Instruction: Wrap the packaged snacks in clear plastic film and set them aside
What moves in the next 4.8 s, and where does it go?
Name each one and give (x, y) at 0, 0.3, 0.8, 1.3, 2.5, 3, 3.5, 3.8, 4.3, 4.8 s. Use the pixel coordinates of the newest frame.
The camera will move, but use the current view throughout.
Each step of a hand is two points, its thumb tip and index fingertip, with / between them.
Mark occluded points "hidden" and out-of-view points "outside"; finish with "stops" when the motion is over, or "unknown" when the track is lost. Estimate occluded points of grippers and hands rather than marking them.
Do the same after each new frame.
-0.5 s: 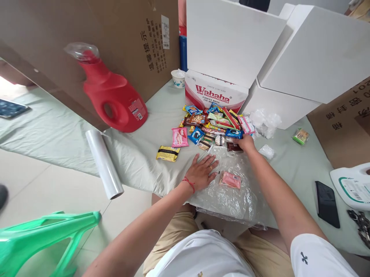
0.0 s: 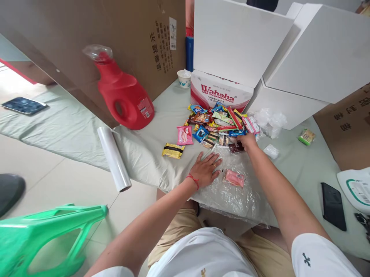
clear plastic film sheet: (233, 193) (233, 193) (232, 193) (232, 194) (233, 191) (232, 194) (235, 196) (235, 183) (235, 180) (231, 178)
white and brown snack packet: (224, 140) (224, 140) (224, 140) (234, 149) (234, 178) (234, 178) (234, 178) (234, 180) (232, 178) (224, 176)

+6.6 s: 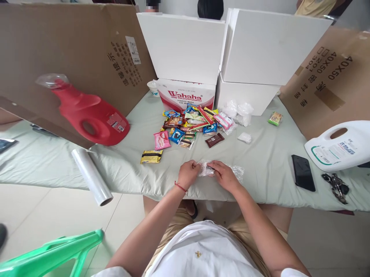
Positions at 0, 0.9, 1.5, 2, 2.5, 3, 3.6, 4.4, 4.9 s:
clear plastic film sheet: (212, 169) (221, 170) (217, 169) (199, 168) (201, 168) (207, 169) (206, 169) (199, 177) (204, 180)
white and brown snack packet: (208, 169) (215, 170) (217, 170) (214, 169) (212, 168) (214, 169) (213, 170) hidden hidden
left hand: (200, 164)/(196, 170) (211, 170)/(213, 162) (212, 171)/(213, 163) (207, 172)/(209, 164) (197, 171)/(202, 170) (205, 164)/(209, 163) (205, 168)/(212, 164) (202, 167)/(209, 163) (207, 168)/(208, 165)
right hand: (217, 171)/(206, 165) (235, 160)/(238, 155) (230, 162)/(233, 165) (201, 168)/(202, 163) (202, 182)/(200, 169) (203, 191)/(198, 176) (199, 194)/(196, 181) (209, 166)/(205, 169) (213, 169)/(212, 177)

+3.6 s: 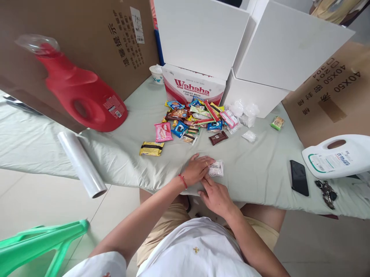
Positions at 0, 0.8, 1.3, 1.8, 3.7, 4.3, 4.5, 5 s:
clear plastic film sheet: (216, 168) (211, 176) (214, 180) (221, 183) (273, 110) stops
salmon-pink snack packet: hidden (210, 178) (213, 181) (219, 183) (274, 112) hidden hidden hidden
clear plastic film sheet: (249, 136) (249, 136) (249, 136) (249, 136) (249, 136) (249, 136) (243, 138) (240, 134)
left hand: (208, 166)/(216, 162) (209, 165)/(214, 161) (212, 167)/(213, 163) (218, 171)/(218, 169) (180, 167)/(184, 168) (174, 170)/(180, 172) (178, 164)/(184, 167) (222, 141)/(221, 143)
right hand: (201, 192)/(198, 178) (215, 165)/(210, 167) (219, 168)/(215, 176) (225, 171)/(221, 175) (271, 117)/(274, 118) (253, 131)/(252, 133) (245, 134)/(246, 136) (241, 132)/(241, 134)

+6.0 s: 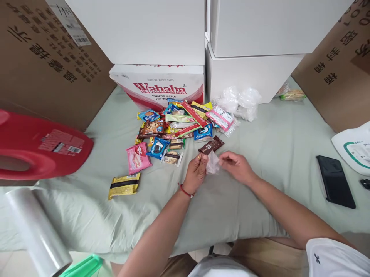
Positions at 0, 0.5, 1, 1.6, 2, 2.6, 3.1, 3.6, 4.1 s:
clear plastic film sheet: (213, 162) (214, 164) (220, 153) (213, 157) (217, 161) (225, 158) (235, 174) (233, 183) (229, 180)
left hand: (208, 155)/(207, 165) (201, 150)/(203, 160) (213, 159)/(208, 161) (202, 161)/(200, 162) (204, 170)/(204, 169) (193, 160)/(193, 160) (204, 155)/(199, 156) (212, 176)/(210, 174) (213, 165)/(208, 166)
right hand: (219, 163)/(219, 159) (224, 164)/(217, 160) (231, 151)/(230, 152) (231, 148)/(229, 150) (234, 145)/(232, 148) (253, 144)/(252, 147) (277, 162)/(277, 163) (217, 166)/(216, 161) (216, 163)/(215, 163)

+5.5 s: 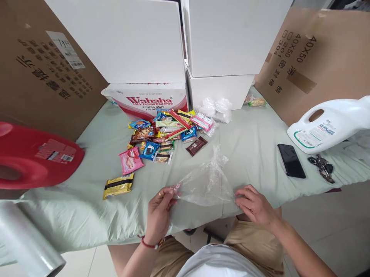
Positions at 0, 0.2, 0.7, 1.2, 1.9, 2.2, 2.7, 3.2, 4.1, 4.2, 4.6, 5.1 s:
clear plastic film sheet: (209, 183) (210, 192) (199, 194) (208, 173) (213, 174) (215, 181) (210, 180) (208, 184) (209, 187) stops
blue cookie packet: (188, 134) (188, 134) (188, 134) (188, 134) (188, 134) (188, 134) (188, 134) (186, 134) (202, 168) (202, 170) stops
left hand: (174, 189)/(175, 193) (182, 203)/(183, 204) (162, 192)/(164, 184) (184, 163)/(185, 173) (195, 161)/(196, 153) (198, 169)/(195, 157) (190, 170)/(186, 157) (190, 170)/(187, 157) unknown
right hand: (242, 202)/(234, 204) (246, 189)/(237, 182) (211, 173)/(209, 176) (224, 161)/(227, 168) (233, 159)/(232, 163) (230, 156)/(226, 151) (206, 139)/(205, 141) (187, 135)/(185, 134) (204, 174)/(199, 164) (204, 177)/(198, 166) (169, 152)/(167, 150) (158, 150)/(149, 141)

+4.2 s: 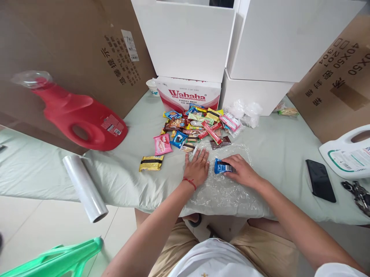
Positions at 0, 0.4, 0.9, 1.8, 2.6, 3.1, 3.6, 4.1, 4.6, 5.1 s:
clear plastic film sheet: (224, 185) (224, 185) (224, 185) (222, 181) (228, 178) (224, 183) (224, 181) (219, 186) (222, 182) (216, 181)
blue cookie packet: (179, 139) (179, 139) (181, 136) (225, 169) (225, 169) (223, 170) stops
left hand: (208, 162)/(210, 152) (208, 162)/(210, 153) (208, 162)/(209, 152) (206, 161)/(206, 150) (204, 160)/(205, 143) (186, 171)/(193, 176) (219, 195)/(238, 186) (199, 199)/(204, 201) (217, 182)/(211, 188) (189, 174)/(181, 166)
right hand: (224, 173)/(220, 162) (196, 143)/(194, 141) (188, 140)/(181, 130) (225, 149)/(227, 141) (237, 164)/(230, 164) (234, 178)/(225, 180) (231, 179)/(223, 179) stops

